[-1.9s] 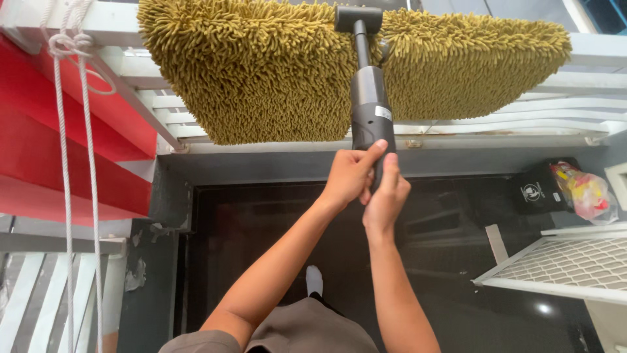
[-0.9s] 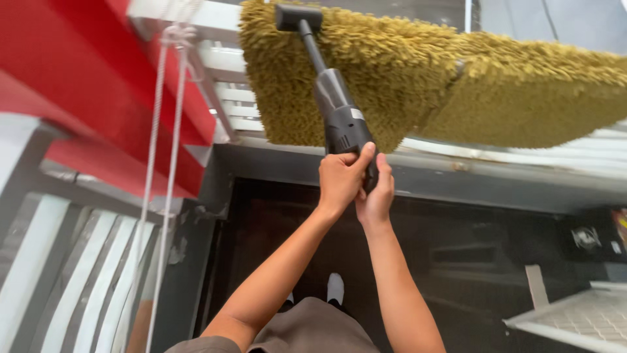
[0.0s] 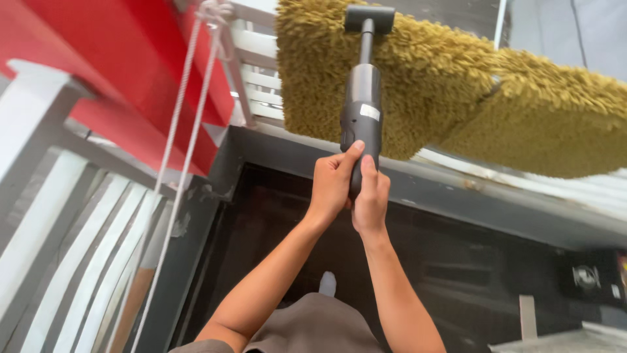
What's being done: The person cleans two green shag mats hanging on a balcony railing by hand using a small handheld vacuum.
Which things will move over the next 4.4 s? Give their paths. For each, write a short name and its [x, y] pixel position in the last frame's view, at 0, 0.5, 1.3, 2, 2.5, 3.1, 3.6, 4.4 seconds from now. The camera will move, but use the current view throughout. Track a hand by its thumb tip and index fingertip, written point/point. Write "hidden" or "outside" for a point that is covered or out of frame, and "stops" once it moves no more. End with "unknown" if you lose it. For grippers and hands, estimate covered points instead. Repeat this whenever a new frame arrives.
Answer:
dark gray handheld vacuum: [362, 100] [310, 85] [347, 70] [380, 124] [397, 118] [416, 119] [436, 115] [455, 123]
left hand: [357, 146]/[367, 174] [312, 137]/[331, 146] [354, 119]/[361, 135] [379, 184]/[379, 203] [395, 167]/[403, 182] [413, 169]/[422, 188] [427, 160]/[434, 184] [440, 172]/[445, 192]
right hand: [371, 161]/[349, 171] [329, 139]/[312, 145] [367, 122]/[347, 138] [393, 188]/[372, 191] [409, 174]/[385, 171] [427, 176]/[405, 174] [441, 172]/[419, 168] [452, 183]/[433, 178]

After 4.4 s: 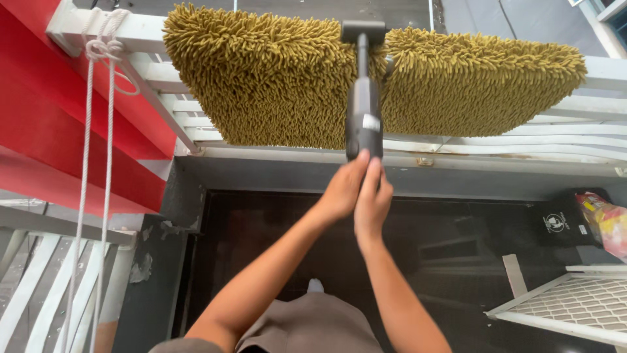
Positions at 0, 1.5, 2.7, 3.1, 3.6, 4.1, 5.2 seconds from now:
dark gray handheld vacuum: [364, 107] [317, 113] [254, 98] [237, 120] [227, 122] [234, 119] [324, 132]
left hand: [364, 158]/[377, 175] [326, 169]/[334, 185] [271, 145]/[285, 159] [253, 166]/[269, 176] [243, 175]/[264, 181] [247, 170]/[271, 181] [326, 182]/[342, 197]
right hand: [376, 165]/[363, 164] [343, 173]/[322, 176] [291, 147]/[274, 155] [271, 173]/[255, 178] [256, 178]/[248, 176] [263, 174]/[255, 177] [342, 191]/[328, 188]

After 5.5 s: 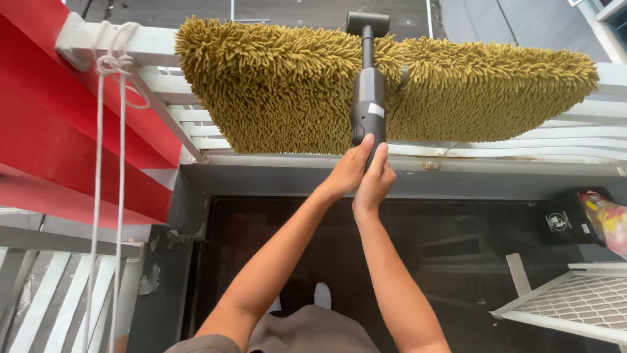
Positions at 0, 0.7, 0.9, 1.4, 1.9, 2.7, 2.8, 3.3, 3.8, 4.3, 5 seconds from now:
dark gray handheld vacuum: [369, 95] [376, 152] [380, 121] [373, 126] [313, 122] [275, 128] [283, 133] [369, 141] [443, 161] [383, 166] [324, 136]
left hand: [370, 140]/[377, 164] [371, 201]/[379, 210] [375, 175]/[381, 189] [374, 174]/[382, 189] [319, 176]/[335, 185] [293, 179]/[322, 182] [301, 183]/[329, 184] [383, 175]/[412, 175] [456, 199]/[487, 205] [398, 205]/[429, 209] [338, 167]/[370, 166]
right hand: [385, 149]/[364, 152] [380, 204]/[366, 200] [388, 178]/[367, 183] [386, 179]/[365, 182] [330, 179]/[318, 184] [308, 194]/[308, 199] [316, 195]/[318, 200] [402, 189]/[407, 178] [473, 215]/[478, 206] [418, 222]/[421, 213] [359, 180]/[365, 168]

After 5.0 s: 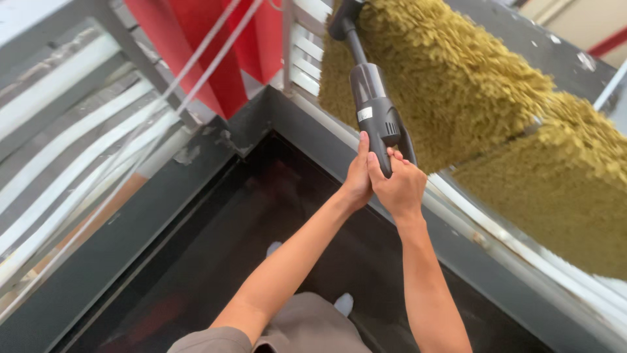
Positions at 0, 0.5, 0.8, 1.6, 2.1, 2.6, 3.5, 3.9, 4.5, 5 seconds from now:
dark gray handheld vacuum: [370, 93] [459, 201] [440, 196] [365, 126] [449, 220] [356, 165] [412, 200] [417, 220] [306, 125] [419, 215]
left hand: [361, 133]/[391, 155] [437, 243]/[462, 278] [418, 239]/[443, 270] [353, 161]/[379, 184] [424, 250]/[445, 288] [343, 198]/[370, 222] [394, 229]/[412, 258] [401, 248]/[422, 276] [293, 154]/[316, 174] [399, 240]/[418, 271]
right hand: [370, 158]/[385, 154] [442, 270]/[454, 270] [420, 267]/[435, 265] [361, 185]/[377, 180] [426, 279]/[439, 281] [351, 226]/[367, 217] [398, 253]/[413, 253] [403, 275]/[416, 274] [302, 174]/[317, 170] [402, 264]/[419, 266]

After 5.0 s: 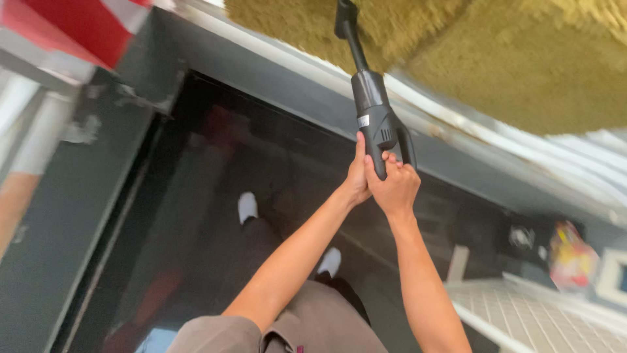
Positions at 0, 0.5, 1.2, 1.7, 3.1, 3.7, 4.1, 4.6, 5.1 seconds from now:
dark gray handheld vacuum: [370, 98] [335, 101] [248, 36] [361, 116] [377, 117] [415, 32] outside outside outside
left hand: [356, 134]/[384, 157] [325, 137]/[355, 161] [247, 76]/[281, 95] [348, 143]/[370, 164] [362, 136]/[381, 161] [434, 130]/[422, 158] [435, 64]/[424, 74] [452, 8]/[434, 28] outside
right hand: [367, 157]/[384, 152] [336, 165]/[350, 157] [263, 100]/[280, 92] [356, 168]/[370, 168] [368, 163]/[380, 163] [440, 147]/[409, 150] [438, 68]/[407, 76] [444, 4]/[419, 37] outside

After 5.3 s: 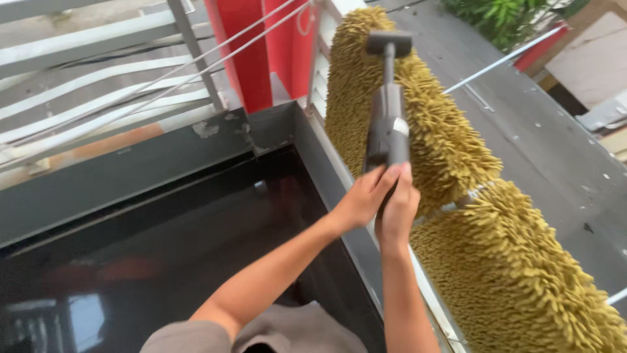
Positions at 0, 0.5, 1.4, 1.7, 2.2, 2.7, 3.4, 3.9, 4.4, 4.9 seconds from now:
dark gray handheld vacuum: [389, 118] [394, 75] [397, 84] [402, 105] [398, 114] [398, 147] [408, 209] [399, 207] [398, 213] [409, 199]
left hand: [394, 168]/[399, 174] [403, 128]/[405, 141] [405, 131]/[407, 151] [405, 164]/[406, 182] [400, 167]/[403, 186] [401, 197]/[407, 220] [404, 273]/[402, 279] [384, 264]/[386, 286] [360, 324]/[365, 289] [387, 287]/[384, 274]
right hand: [410, 167]/[383, 172] [419, 129]/[392, 135] [425, 136]/[399, 139] [425, 171]/[401, 165] [418, 174]/[391, 175] [417, 211]/[392, 203] [421, 291]/[397, 266] [398, 287]/[378, 263] [390, 310]/[377, 275] [394, 234]/[414, 207]

